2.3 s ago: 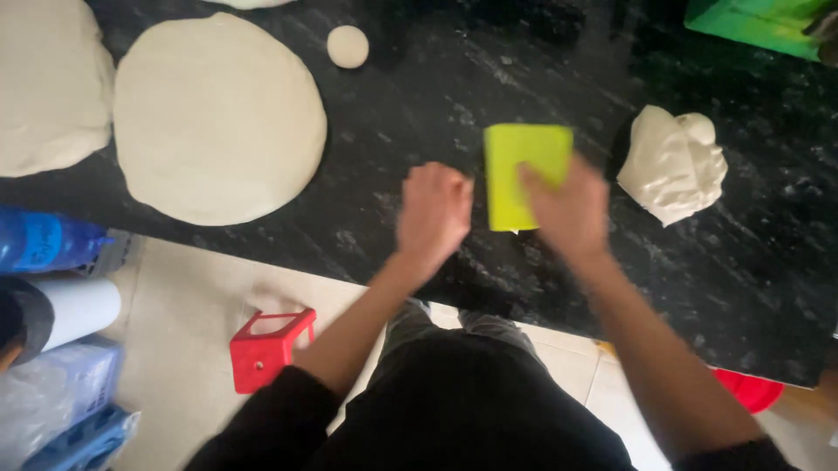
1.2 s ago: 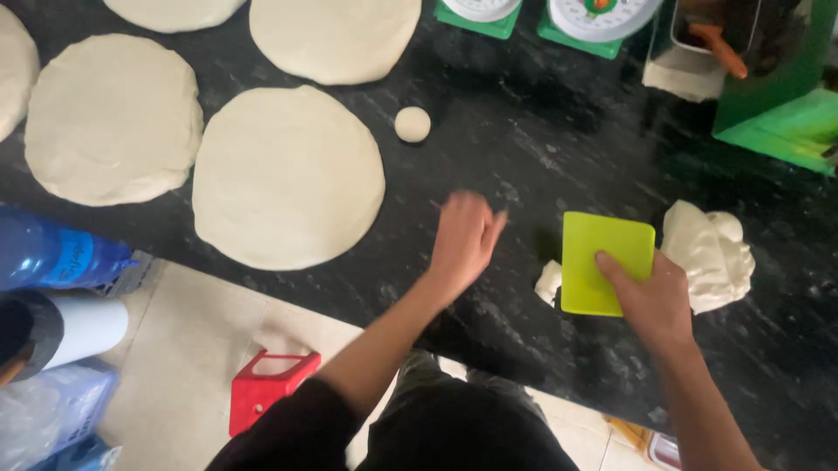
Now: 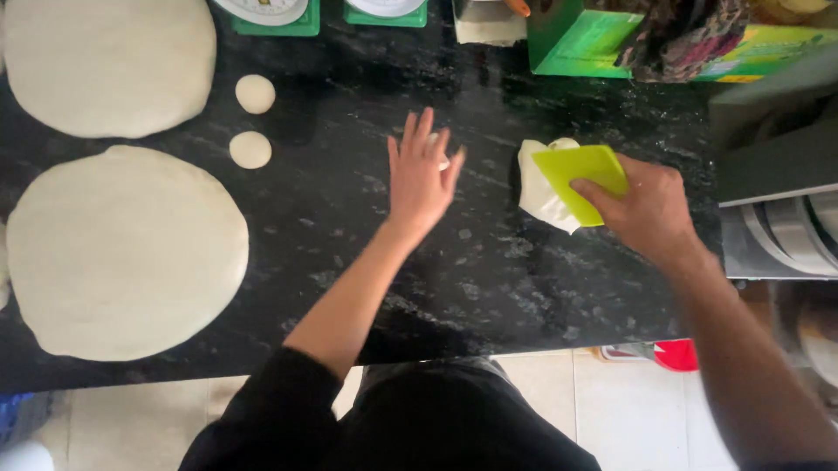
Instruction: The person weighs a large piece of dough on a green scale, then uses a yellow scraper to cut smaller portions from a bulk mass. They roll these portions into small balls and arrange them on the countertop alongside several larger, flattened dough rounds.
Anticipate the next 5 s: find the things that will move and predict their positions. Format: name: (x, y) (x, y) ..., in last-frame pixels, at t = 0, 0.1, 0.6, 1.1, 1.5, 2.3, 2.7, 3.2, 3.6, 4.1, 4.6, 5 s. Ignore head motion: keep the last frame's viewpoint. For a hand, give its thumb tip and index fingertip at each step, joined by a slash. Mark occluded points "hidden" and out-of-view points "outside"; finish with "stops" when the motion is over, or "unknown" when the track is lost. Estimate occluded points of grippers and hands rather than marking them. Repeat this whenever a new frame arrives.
yellow-green dough scraper: (580, 183) (565, 194) (450, 236) (496, 259) (462, 221) (499, 269) (470, 257) (511, 225) (513, 228) (522, 239) (522, 245) (470, 218)
small dough ball: hidden hidden hidden (464, 255) hidden hidden (461, 271) (402, 284) (381, 229) (322, 118) (306, 94) (306, 94)
left hand: (469, 158)/(456, 136) (507, 194)/(501, 172) (453, 260)/(447, 259) (461, 253)/(466, 235) (428, 245)/(424, 236) (430, 220)/(417, 224) (468, 284)/(463, 272) (420, 265)/(407, 261) (401, 216)/(389, 225) (338, 131)/(321, 104) (486, 247)/(489, 226) (456, 239)/(451, 235)
right hand: (572, 191)/(591, 183) (572, 192)/(586, 181) (460, 232)/(472, 220) (491, 250)/(507, 242) (460, 216)/(477, 210) (492, 265)/(514, 259) (464, 263)/(478, 243) (495, 222)/(524, 215) (508, 222)/(524, 223) (515, 231)/(535, 233) (516, 236)/(535, 231) (473, 216)/(490, 209)

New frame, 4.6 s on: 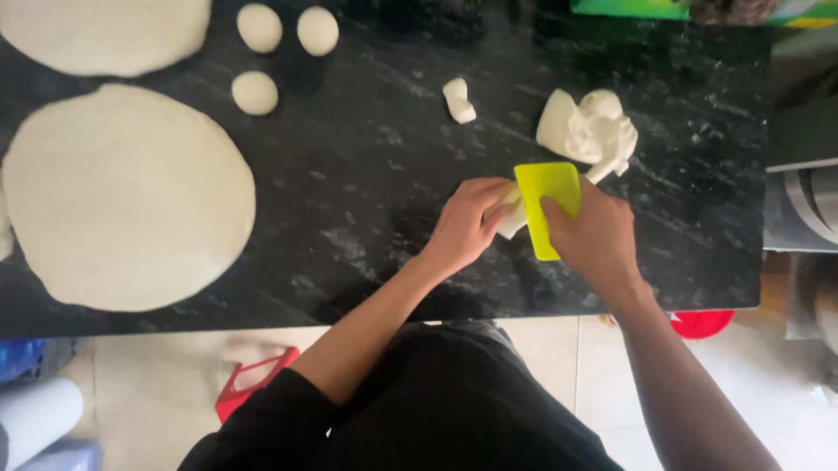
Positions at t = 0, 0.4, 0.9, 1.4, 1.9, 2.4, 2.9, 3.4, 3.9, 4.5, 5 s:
yellow-green dough scraper: (550, 209) (495, 178) (564, 202) (539, 212) (491, 226) (516, 198) (514, 203) (565, 201) (590, 179) (502, 147) (536, 203)
small dough ball: (511, 212) (495, 209) (475, 205) (453, 202) (460, 223) (425, 240) (412, 132) (397, 6) (377, 8) stops
small dough ball: hidden hidden hidden hidden hidden hidden hidden hidden hidden (444, 58) (463, 213)
left hand: (510, 210)/(515, 187) (478, 201)/(473, 195) (497, 228)/(485, 230) (468, 229)/(459, 197) (472, 231)/(468, 211) (435, 222)/(427, 227) (383, 144)/(377, 151) (409, 30)/outside (538, 218)/(550, 195) (453, 81)/(454, 54) (462, 227)/(461, 184)
right hand: (545, 200)/(565, 195) (499, 176)/(517, 168) (558, 193)/(581, 193) (532, 214)/(555, 212) (489, 219)/(508, 199) (508, 193)/(529, 182) (499, 197)/(527, 196) (562, 193)/(577, 202) (588, 183)/(605, 175) (503, 134)/(524, 137) (534, 192)/(550, 182)

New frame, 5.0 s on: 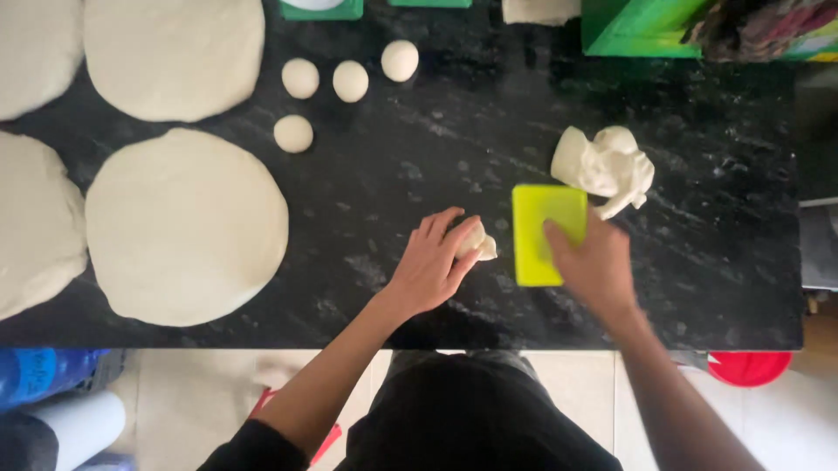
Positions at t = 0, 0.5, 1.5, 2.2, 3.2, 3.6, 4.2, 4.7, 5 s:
yellow-green dough scraper: (549, 234) (479, 252) (531, 240) (514, 242) (403, 266) (489, 231) (495, 250) (572, 136) (543, 148)
small dough ball: (477, 242) (459, 246) hidden hidden (384, 271) (358, 260) (364, 134) stops
left hand: (476, 255)/(475, 215) (457, 258)/(459, 240) (443, 206)/(430, 214) (408, 189)/(397, 191) (398, 270)/(385, 249) (371, 235)/(363, 233) (379, 160)/(354, 121) (561, 184)/(562, 156) (537, 226)/(527, 202)
right hand: (546, 224)/(564, 215) (477, 248)/(495, 239) (527, 231)/(542, 231) (509, 239)/(532, 241) (406, 259)/(423, 251) (473, 223)/(502, 222) (481, 249)/(513, 251) (580, 151)/(587, 137) (564, 153)/(580, 148)

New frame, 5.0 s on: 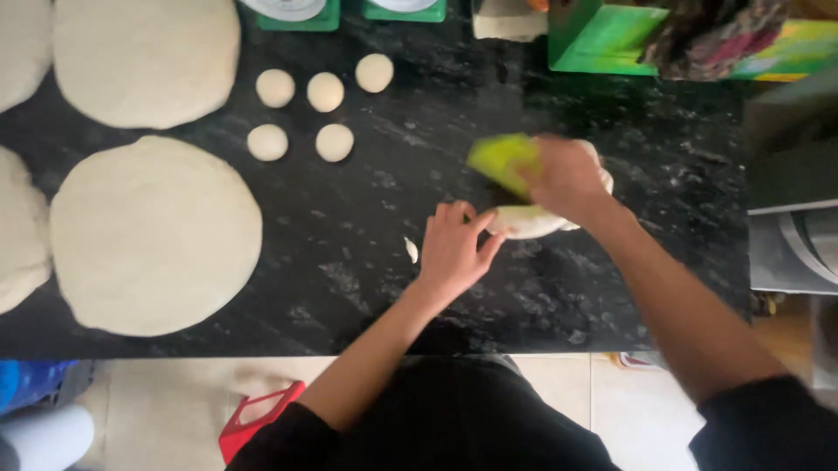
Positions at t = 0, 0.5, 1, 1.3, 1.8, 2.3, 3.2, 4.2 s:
yellow-green dough scraper: (505, 164) (531, 219) (510, 220) (499, 230) (475, 243) (396, 271) (537, 233) (551, 247)
small dough ball: hidden (507, 217) (339, 283) (371, 293) (331, 213) (381, 283) (382, 157) (384, 119)
left hand: (500, 238)/(491, 215) (509, 229)/(513, 199) (351, 276)/(339, 265) (374, 279)/(366, 281) (338, 209)/(326, 217) (386, 283)/(376, 271) (393, 170)/(377, 144) (419, 277)/(401, 261)
right hand: (525, 168)/(539, 163) (526, 207)/(543, 203) (504, 210)/(525, 211) (483, 222)/(509, 222) (460, 243)/(488, 240) (392, 261)/(412, 254) (534, 222)/(548, 230) (539, 242)/(561, 247)

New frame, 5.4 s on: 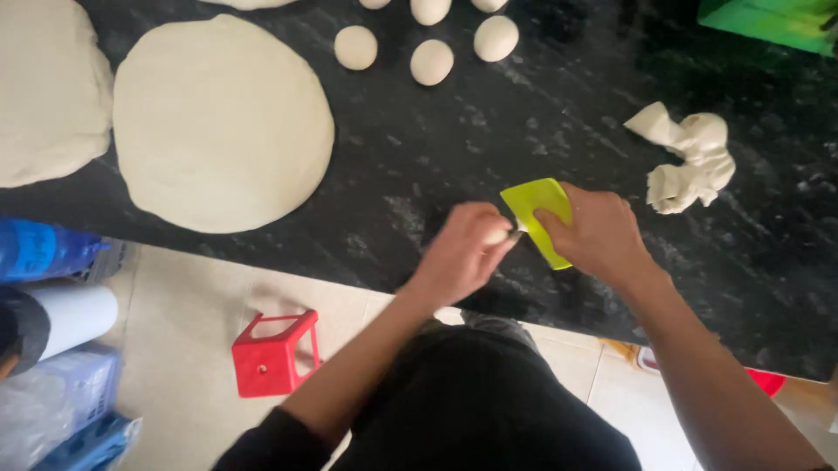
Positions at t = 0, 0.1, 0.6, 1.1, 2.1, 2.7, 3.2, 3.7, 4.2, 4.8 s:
yellow-green dough scraper: (541, 221) (505, 225) (580, 192) (566, 197) (721, 205) (582, 238) (524, 203) (605, 207) (577, 222) (598, 205)
small dough ball: (496, 234) (491, 241) (441, 179) (424, 154) (382, 93) stops
small dough ball: hidden hidden hidden hidden (683, 193) (497, 220) (485, 221) (474, 222) (439, 157) (431, 187)
left hand: (503, 234)/(499, 218) (498, 251)/(494, 234) (467, 174)/(456, 178) (470, 206)/(462, 200) (693, 208)/(690, 186) (507, 232)/(484, 188) (487, 219)/(486, 204) (489, 207)/(475, 206) (465, 150)/(449, 149) (449, 170)/(435, 168)
right hand: (533, 213)/(558, 212) (501, 224)/(521, 219) (565, 178)/(589, 187) (547, 185)/(573, 195) (717, 199)/(729, 206) (579, 222)/(598, 230) (525, 190)/(541, 185) (596, 192)/(618, 201) (570, 211)/(597, 216) (580, 197)/(612, 207)

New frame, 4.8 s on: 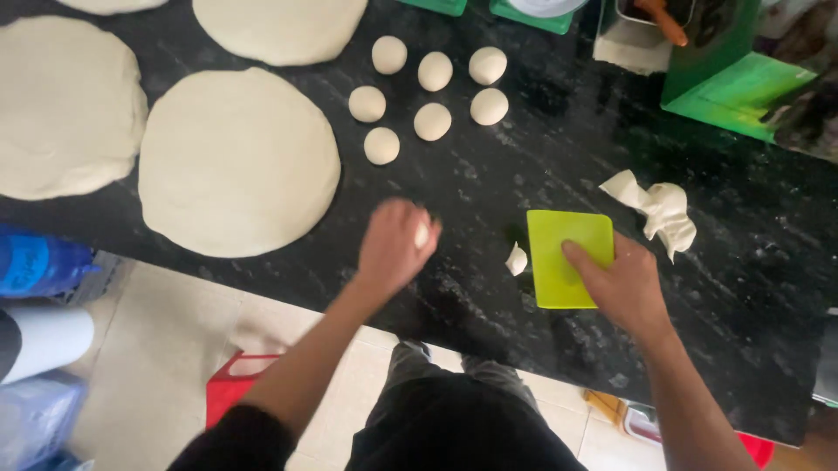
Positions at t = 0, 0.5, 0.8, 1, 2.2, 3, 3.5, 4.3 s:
yellow-green dough scraper: (571, 259) (607, 273) (667, 282) (696, 239) (600, 253) (594, 252) (596, 253) (673, 239)
bulk dough mass: (657, 209) (657, 209) (657, 209) (661, 208) (676, 215) (676, 215) (676, 215) (684, 201)
small dough ball: (422, 233) (463, 185) (567, 97) (554, 92) stops
small dough ball: hidden hidden hidden hidden (444, 245) (438, 204) (473, 178) (535, 133)
left hand: (438, 219)/(426, 216) (488, 198)/(477, 160) (587, 126)/(595, 92) (645, 210)/(660, 184) (460, 233)/(448, 222) (469, 197)/(456, 200) (484, 211)/(473, 215) (677, 214)/(695, 187)
right hand: (555, 250)/(584, 262) (594, 265)/(617, 282) (658, 274)/(675, 290) (706, 225)/(720, 237) (590, 241)/(606, 254) (584, 240)/(602, 254) (586, 240)/(604, 255) (682, 232)/(695, 233)

